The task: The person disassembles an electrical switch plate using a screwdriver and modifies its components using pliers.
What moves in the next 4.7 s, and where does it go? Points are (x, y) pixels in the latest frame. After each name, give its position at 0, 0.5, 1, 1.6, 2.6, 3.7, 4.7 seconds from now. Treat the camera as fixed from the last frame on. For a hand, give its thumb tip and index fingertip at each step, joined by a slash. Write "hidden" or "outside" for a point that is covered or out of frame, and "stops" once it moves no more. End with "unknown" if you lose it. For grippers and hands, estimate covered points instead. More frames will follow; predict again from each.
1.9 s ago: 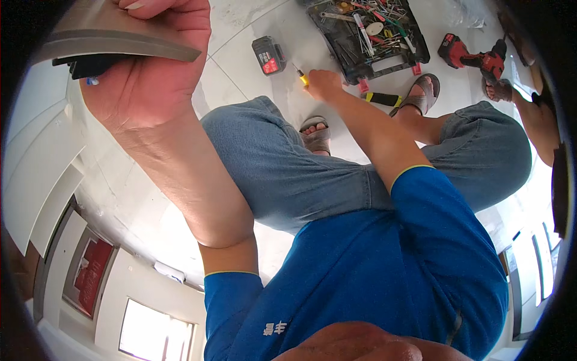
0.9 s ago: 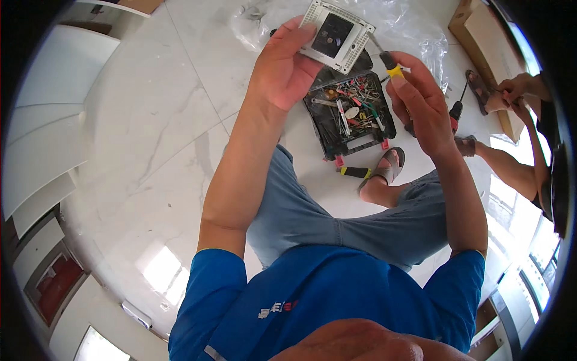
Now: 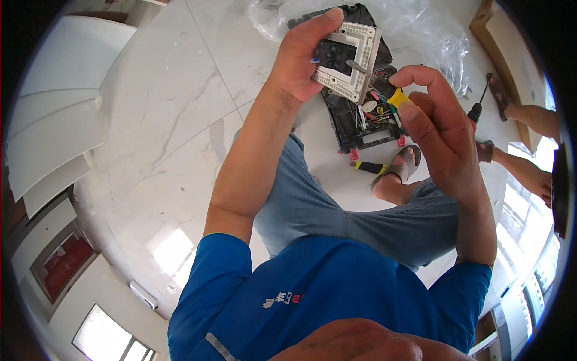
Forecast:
white electrical switch plate: (343, 59) (353, 74) (350, 77) (348, 74) (306, 159) (307, 171) (304, 171)
yellow screwdriver handle: (400, 100) (416, 113) (412, 107) (406, 99) (355, 177) (336, 180) (337, 179)
screwdriver shaft with black collar: (379, 83) (371, 89) (371, 85) (372, 82) (330, 167) (323, 177) (320, 177)
left hand: (333, 12)/(355, 24) (352, 35)/(363, 50) (351, 40)/(357, 54) (344, 37)/(355, 49) (299, 125)/(322, 124) (306, 143)/(319, 141) (307, 145)/(317, 145)
right hand: (408, 108)/(397, 81) (408, 112)/(392, 92) (404, 105)/(389, 86) (400, 98)/(391, 83) (353, 182)/(345, 180) (336, 182)/(336, 197) (333, 182)/(337, 200)

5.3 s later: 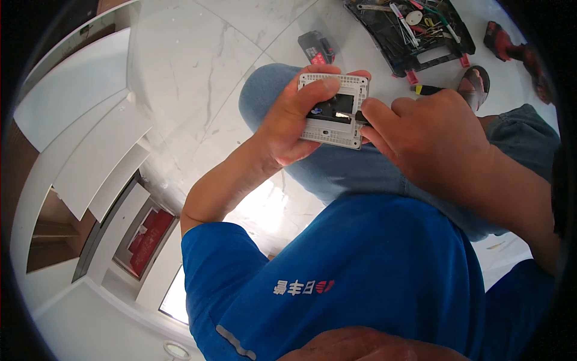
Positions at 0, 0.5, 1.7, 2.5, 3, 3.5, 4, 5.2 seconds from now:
white electrical switch plate: (333, 110) (361, 103) (350, 180) (372, 133) (372, 73) (364, 67) (356, 69) (352, 49)
yellow screwdriver handle: (421, 82) (461, 41) (413, 145) (431, 1) outside outside outside outside
screwdriver shaft with black collar: (355, 116) (395, 2) (387, 144) (383, 44) outside outside outside outside
left hand: (328, 78)/(341, 70) (359, 58)/(370, 33) (385, 167)/(364, 141) (403, 44)/(417, 51) outside outside outside outside
right hand: (378, 135)/(380, 113) (442, 8)/(420, 32) (416, 161)/(423, 145) (459, 7)/outside outside (454, 2)/outside (433, 5)/outside outside

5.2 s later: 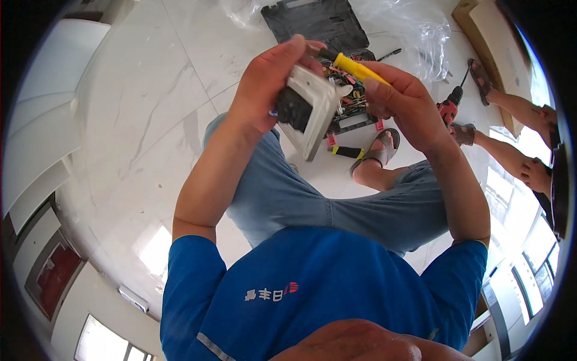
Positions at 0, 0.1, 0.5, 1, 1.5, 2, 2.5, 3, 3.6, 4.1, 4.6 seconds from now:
white electrical switch plate: (307, 108) (296, 87) (303, 77) (301, 80) (302, 87) (300, 97) (299, 92) (297, 110) (288, 132) (287, 128) (299, 74)
yellow screwdriver handle: (360, 70) (365, 61) (382, 79) (381, 92) (377, 111) (361, 121) (363, 117) (353, 130) (340, 152) (336, 148) (423, 99)
screwdriver shaft with black collar: (325, 53) (331, 43) (344, 73) (331, 87) (326, 97) (322, 108) (326, 104) (321, 120) (311, 143) (310, 139) (347, 112)
left hand: (301, 38)/(323, 50) (277, 34)/(311, 53) (289, 41)/(307, 42) (289, 41)/(303, 47) (302, 55)/(308, 55) (303, 65)/(308, 68) (303, 59)/(305, 65) (304, 80)/(299, 87) (297, 104)/(289, 111) (296, 98)/(288, 107) (282, 32)/(302, 36)
right hand: (370, 80)/(351, 67) (377, 69)/(359, 57) (405, 72)/(380, 68) (394, 94)/(374, 82) (379, 118)/(366, 97) (351, 135)/(344, 129) (361, 125)/(356, 103) (348, 137)/(334, 131) (328, 157)/(329, 152) (329, 154)/(330, 144) (398, 60)/(384, 66)

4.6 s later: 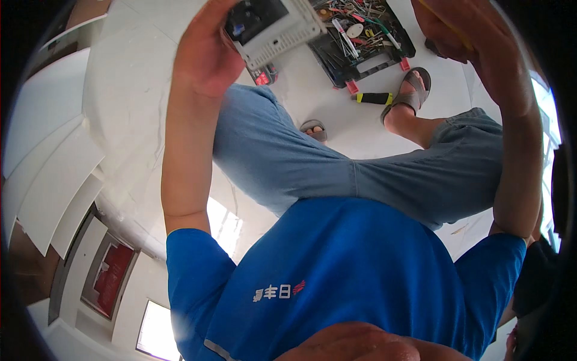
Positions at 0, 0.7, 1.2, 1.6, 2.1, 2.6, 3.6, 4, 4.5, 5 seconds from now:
white electrical switch plate: (272, 25) (370, 33) outside (387, 57) (324, 50) (394, 334) (502, 304) (501, 287) (533, 280) hidden
yellow screwdriver handle: (448, 25) (428, 33) hidden (426, 38) (353, 2) (438, 152) (508, 284) (505, 270) (543, 239) hidden
screwdriver shaft with black collar: (345, 58) (400, 6) hidden (403, 20) outside (426, 131) (505, 260) hidden hidden hidden
pliers with black and white handles: hidden hidden hidden hidden outside outside outside outside (538, 95) hidden
left hand: outside outside outside (374, 29)/(381, 20) (318, 31)/(344, 21) (438, 298)/(445, 272) (510, 267)/(504, 261) (498, 262)/(496, 257) (539, 250)/(537, 243) unknown
right hand: outside (395, 49)/(400, 50) unknown

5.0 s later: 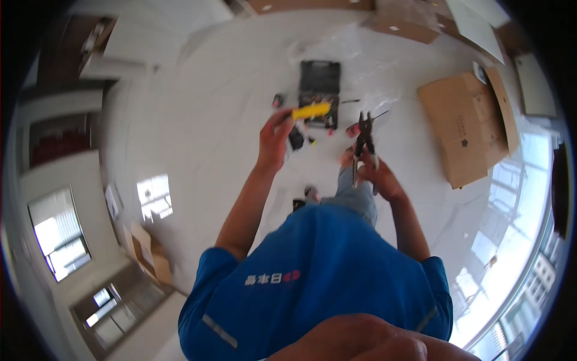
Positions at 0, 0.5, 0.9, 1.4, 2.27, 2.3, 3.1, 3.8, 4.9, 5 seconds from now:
white electrical switch plate: (295, 138) hidden hidden hidden hidden hidden hidden (305, 255) (328, 198) (335, 190)
yellow screwdriver handle: (312, 111) (223, 194) (235, 203) (246, 205) (266, 228) (271, 228) (302, 204) (295, 248) (324, 182) (330, 174)
screwdriver shaft with black collar: hidden (217, 210) (227, 217) (240, 220) (262, 244) (265, 244) (300, 216) hidden (408, 106) (408, 106)
pliers with black and white handles: (364, 144) (234, 273) (250, 275) (264, 273) (292, 286) (293, 287) (309, 277) (346, 243) (463, 160) (460, 144)
left hand: (288, 120)/(293, 113) (221, 210)/(214, 201) (231, 216)/(225, 208) (248, 211)/(239, 208) (273, 233)/(267, 222) (276, 233)/(270, 221) (305, 205)/(300, 204) (290, 238)/(299, 241) (325, 178)/(328, 179) (333, 171)/(333, 171)
right hand: (361, 172)/(355, 154) (269, 257)/(269, 246) (281, 258)/(278, 248) (289, 255)/(282, 254) (313, 254)/(305, 263) (315, 253)/(306, 263) (340, 245)/(327, 250) (346, 239)/(335, 235) (454, 166)/(454, 162) (453, 145)/(453, 145)

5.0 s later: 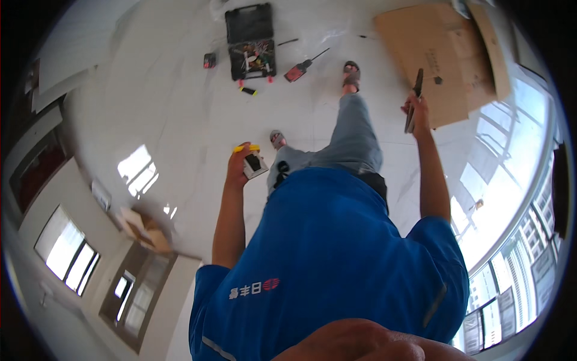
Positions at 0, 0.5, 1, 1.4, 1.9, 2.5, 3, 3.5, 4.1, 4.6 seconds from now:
white electrical switch plate: (254, 164) (280, 123) (276, 112) (286, 102) (272, 106) (251, 173) (312, 175) (349, 190) (346, 181) (290, 158)
yellow screwdriver handle: (246, 148) (277, 112) (269, 100) (284, 93) (269, 89) (240, 144) (303, 142) (347, 157) (345, 148) (274, 138)
screwdriver shaft with black collar: (363, 37) (363, 37) (355, 40) (345, 44) (288, 51) (261, 86) (329, 58) (363, 116) (369, 79) (400, 79)
pliers with black and white handles: (415, 97) (389, 58) (371, 40) (355, 48) (313, 43) (306, 67) (417, 59) (431, 93) (396, 59) (419, 79)
left hand: (247, 145)/(251, 143) (277, 109)/(278, 112) (274, 97)/(274, 101) (284, 93)/(285, 92) (276, 84)/(283, 85) (248, 131)/(256, 127) (303, 131)/(317, 134) (335, 139)/(344, 157) (344, 130)/(353, 141) (268, 135)/(276, 130)
right hand: (409, 93)/(410, 92) (379, 53)/(386, 57) (367, 42)/(369, 39) (347, 42)/(345, 44) (295, 43)/(290, 45) (274, 73)/(255, 65) (424, 33)/(398, 4) (428, 117)/(397, 60) (377, 69)/(359, 56) (405, 77)/(398, 69)

